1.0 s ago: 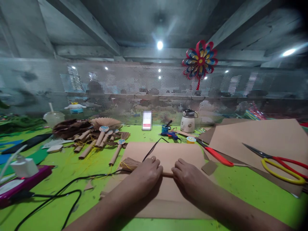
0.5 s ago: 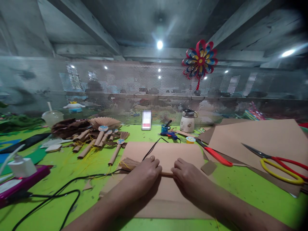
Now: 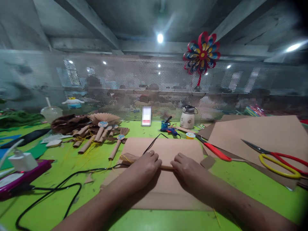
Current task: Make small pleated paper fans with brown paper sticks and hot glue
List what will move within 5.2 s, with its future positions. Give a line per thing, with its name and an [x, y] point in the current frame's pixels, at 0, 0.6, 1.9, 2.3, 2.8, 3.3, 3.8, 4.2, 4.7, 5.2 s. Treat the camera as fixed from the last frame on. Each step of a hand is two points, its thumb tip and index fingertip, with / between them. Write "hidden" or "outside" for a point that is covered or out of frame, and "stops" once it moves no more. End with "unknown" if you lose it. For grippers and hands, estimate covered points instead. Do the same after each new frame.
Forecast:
pleated brown paper fan with rolled handle and yellow string: [148, 164] [167, 136] [159, 143] [156, 143] [148, 138] [147, 140] [151, 140] [154, 144] stops
blue hot glue gun: [172, 132] [172, 132] [172, 132] [172, 132] [170, 129] [169, 126] [181, 129] [185, 133] [184, 134] [183, 136]
right hand: [176, 169]/[175, 173] [180, 156]/[176, 161] [177, 168]/[169, 167] [175, 129]/[177, 135] [169, 127]/[170, 126] [167, 124]/[167, 125] [183, 132]/[181, 137] [188, 136]/[186, 141] [187, 137]/[186, 143] [187, 139]/[188, 145]

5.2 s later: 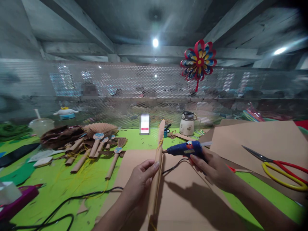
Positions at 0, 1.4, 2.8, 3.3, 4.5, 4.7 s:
blue hot glue gun: [186, 150] [188, 149] [186, 155] [185, 158] [184, 167] [184, 163]
right hand: [191, 157]/[193, 163] [191, 156]/[192, 161] [191, 161]/[191, 168] [190, 163]/[190, 170] [190, 174]/[193, 178] [190, 169]/[194, 174]

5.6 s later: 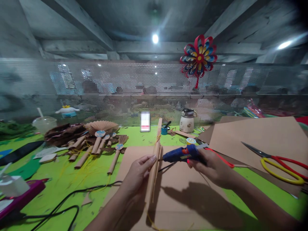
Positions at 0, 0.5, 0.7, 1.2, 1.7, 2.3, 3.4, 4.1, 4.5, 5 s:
pleated brown paper fan with rolled handle and yellow string: [155, 160] [155, 160] [155, 160] [154, 159] [154, 159] [153, 157] [176, 171] [179, 172] [175, 169] [174, 167]
blue hot glue gun: [183, 155] [182, 168] [182, 168] [181, 172] [181, 173] [179, 148] [171, 155] stops
left hand: [160, 158]/[160, 160] [158, 157]/[158, 162] [158, 158]/[158, 161] [158, 157]/[157, 161] [158, 157]/[157, 161] [158, 155]/[155, 160] [172, 179]/[177, 187] [177, 178]/[183, 179] [181, 175]/[180, 182] [177, 170]/[176, 185]
right hand: [189, 161]/[192, 165] [189, 175]/[193, 176] [189, 175]/[193, 176] [189, 179]/[192, 179] [189, 180]/[192, 179] [180, 151]/[176, 146] [181, 169]/[177, 166] [184, 168]/[183, 165] [177, 166]/[178, 164] [175, 164]/[175, 166]

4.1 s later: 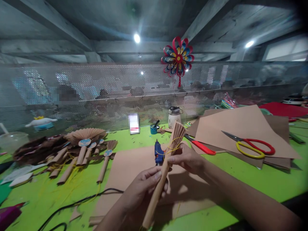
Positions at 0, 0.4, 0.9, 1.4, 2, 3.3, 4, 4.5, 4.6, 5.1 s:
pleated brown paper fan with rolled handle and yellow string: [166, 167] [162, 166] [161, 164] [161, 163] [162, 170] [168, 174] [150, 190] [180, 218] [173, 220] [172, 222]
left hand: [164, 173]/[170, 174] [167, 170]/[168, 177] [164, 166]/[164, 180] [163, 168]/[163, 179] [164, 175]/[170, 181] [166, 190]/[169, 186] outside/[115, 228] [163, 230]/[160, 225] [164, 230]/[162, 225] outside
right hand: [169, 163]/[168, 160] [163, 162]/[165, 161] [161, 161]/[163, 163] unknown

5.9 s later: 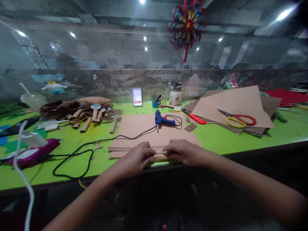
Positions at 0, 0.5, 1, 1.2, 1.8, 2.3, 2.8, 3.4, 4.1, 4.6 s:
pleated brown paper fan with rolled handle and yellow string: [161, 157] [160, 157] [158, 156] [158, 155] [160, 158] [159, 158] [159, 158] [159, 157] [160, 156] [163, 136]
left hand: [157, 157]/[156, 160] [156, 158]/[156, 161] [153, 157]/[153, 160] [152, 158]/[154, 161] [150, 159]/[154, 157] [143, 161]/[148, 161] [148, 162]/[148, 162] [151, 158]/[151, 162] [152, 158]/[150, 163] [159, 146]/[155, 152]
right hand: [169, 156]/[166, 156] [169, 161]/[163, 160] [164, 164]/[158, 157] [163, 166]/[158, 158] [162, 174]/[158, 160] [162, 174]/[159, 161] [161, 175]/[158, 160] [167, 160]/[164, 156] [166, 157]/[167, 159] [164, 135]/[155, 131]

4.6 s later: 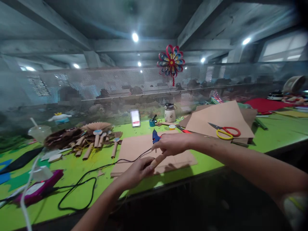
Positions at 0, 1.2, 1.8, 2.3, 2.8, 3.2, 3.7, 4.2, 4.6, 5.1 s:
pleated brown paper fan with rolled handle and yellow string: [161, 157] [141, 136] [140, 134] [136, 133] [135, 132] [133, 129] [135, 129] [135, 129] [140, 131] [143, 132]
blue hot glue gun: [156, 137] [156, 137] [156, 137] [156, 137] [156, 137] [156, 137] [157, 140] [162, 131] stops
left hand: [158, 166]/[155, 173] [143, 134]/[143, 132] [143, 134]/[143, 134] [138, 132]/[138, 133] [141, 133]/[144, 135] [144, 135]/[145, 135] [142, 134]/[144, 135] [139, 134]/[142, 132] [142, 135]/[146, 134] [145, 136]/[148, 135]
right hand: [161, 156]/[154, 152] [144, 150]/[144, 159] [148, 148]/[144, 151] [152, 146]/[151, 150] [153, 146]/[154, 150] [154, 145]/[154, 147] [161, 143]/[159, 141] [161, 135]/[161, 138] [161, 133]/[162, 139] [160, 132]/[165, 139]

